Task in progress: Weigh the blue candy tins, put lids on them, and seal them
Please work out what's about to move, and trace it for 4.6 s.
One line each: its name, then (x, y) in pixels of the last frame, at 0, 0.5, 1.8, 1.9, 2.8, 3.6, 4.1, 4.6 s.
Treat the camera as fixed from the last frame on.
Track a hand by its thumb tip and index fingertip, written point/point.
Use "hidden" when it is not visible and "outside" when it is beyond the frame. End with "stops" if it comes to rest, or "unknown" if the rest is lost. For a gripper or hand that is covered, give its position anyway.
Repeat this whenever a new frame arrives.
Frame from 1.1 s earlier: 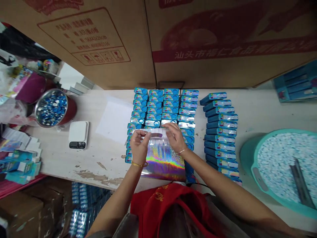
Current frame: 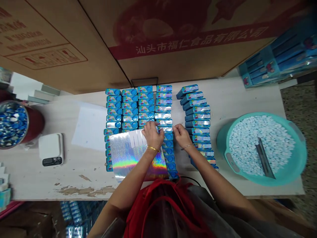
holographic sticker sheet: (135, 156) (135, 156) (137, 165) (134, 164) (134, 164) (136, 164) (135, 166) (136, 168)
holographic sticker strip: hidden hidden (126, 157) (128, 152) (168, 137) stops
left hand: (162, 129)/(159, 125) (161, 128)/(158, 124) (117, 159)/(114, 161) (119, 153)/(116, 155) (163, 137)/(162, 136) (122, 139)/(122, 134) (119, 145)/(123, 140) (119, 149)/(123, 141)
right hand: (173, 128)/(174, 132) (172, 127)/(173, 124) (130, 139)/(130, 135) (136, 145)/(133, 142) (175, 136)/(174, 139) (149, 135)/(147, 132) (125, 137)/(126, 140) (124, 139)/(126, 142)

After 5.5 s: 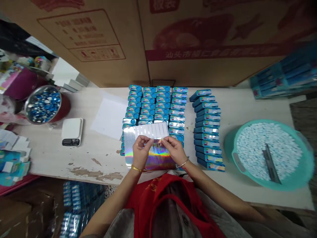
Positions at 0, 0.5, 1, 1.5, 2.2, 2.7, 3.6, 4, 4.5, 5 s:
holographic sticker strip: (157, 141) (182, 137) (180, 136) (179, 137) stops
holographic sticker strip: hidden hidden hidden hidden (133, 136) (135, 144) (182, 143) (181, 143) stops
left hand: (153, 140)/(149, 141) (175, 135)/(176, 137) (174, 135)/(172, 129) (135, 129)/(135, 125) (131, 136)/(135, 133) (130, 145)/(127, 148) (175, 143)/(175, 145) (174, 143)/(172, 137) (157, 134)/(159, 132) (128, 132)/(129, 132)
right hand: (163, 141)/(162, 145) (188, 137)/(187, 141) (186, 137)/(186, 133) (174, 127)/(171, 125) (137, 128)/(138, 132) (144, 132)/(141, 129) (188, 142)/(189, 147) (187, 144)/(187, 143) (189, 136)/(188, 137) (132, 131)/(132, 131)

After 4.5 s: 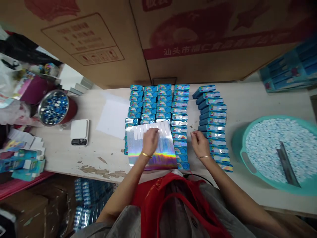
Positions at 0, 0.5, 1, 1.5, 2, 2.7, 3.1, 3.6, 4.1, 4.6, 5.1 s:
holographic sticker sheet: (151, 146) (152, 150) (152, 152) (149, 150) (149, 150) (149, 150) (149, 150) (151, 150) (148, 155) stops
holographic sticker strip: hidden (132, 137) (130, 137) (150, 151) (185, 152) (184, 149) (184, 149) (181, 150) stops
left hand: (157, 133)/(159, 131) (129, 132)/(131, 131) (131, 146)/(132, 145) (148, 151)/(143, 152) (179, 151)/(177, 153) (177, 149)/(176, 146) (177, 147)/(174, 142) (156, 138)/(157, 134) (130, 135)/(130, 132) (126, 137)/(128, 136) (125, 144)/(127, 143)
right hand: (190, 134)/(190, 135) (133, 131)/(133, 131) (134, 128)/(135, 131) (156, 150)/(156, 151) (192, 151)/(192, 155) (190, 148)/(190, 150) (189, 148)/(189, 146) (188, 142)/(188, 139) (132, 135)/(131, 131) (129, 135)/(130, 137) (130, 133)/(131, 136)

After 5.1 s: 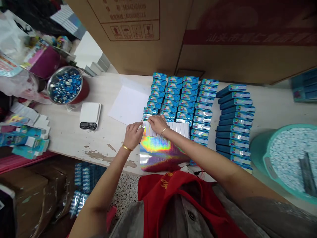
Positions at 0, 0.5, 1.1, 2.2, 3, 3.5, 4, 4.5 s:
holographic sticker sheet: (162, 147) (169, 144) (169, 144) (169, 144) (169, 144) (169, 144) (161, 148) (169, 172)
holographic sticker strip: (144, 128) (186, 156) (208, 154) (202, 151) (201, 150) (202, 150) (199, 151) (199, 151)
left hand: (144, 131)/(146, 130) (188, 157)/(179, 157) (203, 153)/(201, 155) (197, 154)/(204, 144) (200, 143)/(202, 140) (196, 148)/(202, 143) (147, 150)/(140, 150) (153, 191)/(151, 187)
right hand: (149, 120)/(149, 124) (223, 131)/(203, 131) (219, 157)/(215, 161) (213, 154)/(204, 145) (207, 143)/(202, 143) (209, 144)/(203, 143) (221, 153)/(214, 148) (158, 189)/(153, 143)

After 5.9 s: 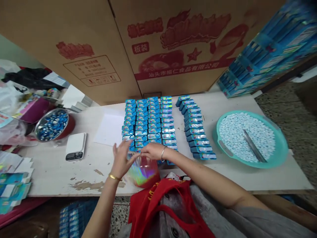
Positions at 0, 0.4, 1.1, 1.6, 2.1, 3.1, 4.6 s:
holographic sticker sheet: (144, 169) (142, 155) (139, 156) (138, 153) stops
row of blue candy tins: (168, 125) (168, 125) (168, 125) (168, 125) (168, 125) (168, 125) (173, 129)
holographic sticker strip: hidden hidden (156, 141) (174, 155) (181, 160) (179, 160) hidden
left hand: (135, 152)/(132, 145) (143, 141)/(143, 143) (155, 145)/(156, 146) (170, 153)/(165, 155) (175, 159)/(175, 161) (175, 160)/(171, 155) (190, 161)/(189, 142)
right hand: (142, 154)/(147, 157) (151, 138)/(155, 143) (155, 134)/(157, 138) (181, 152)/(177, 157) (188, 160)/(188, 164) (186, 160)/(181, 157) (168, 108)/(169, 102)

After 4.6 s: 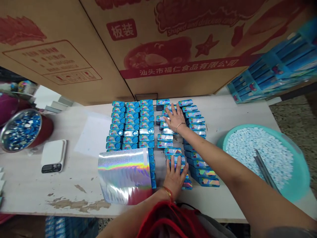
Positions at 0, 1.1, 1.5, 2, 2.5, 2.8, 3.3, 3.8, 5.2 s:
holographic sticker sheet: (126, 175) (126, 175) (126, 175) (126, 179) (129, 154) (130, 150) (129, 145) (126, 139) (130, 143)
row of blue candy tins: (169, 142) (173, 139) (175, 140) stops
holographic sticker strip: hidden hidden hidden hidden (140, 133) (140, 127) (142, 124) (144, 111) hidden
left hand: (188, 189)/(188, 165) (173, 125)/(156, 117) (182, 124)/(170, 114) (129, 156)/(126, 151) (130, 131)/(130, 129) (139, 122)/(140, 119) (141, 128)/(142, 130) (140, 107)/(137, 111) (138, 119)/(138, 118)
right hand: (165, 117)/(166, 109) (156, 110)/(157, 98) (158, 111)/(165, 98) (142, 139)/(145, 131) (142, 126)/(144, 128) (142, 121)/(146, 125) (144, 119)/(147, 124) (150, 111)/(150, 116) (144, 116)/(145, 115)

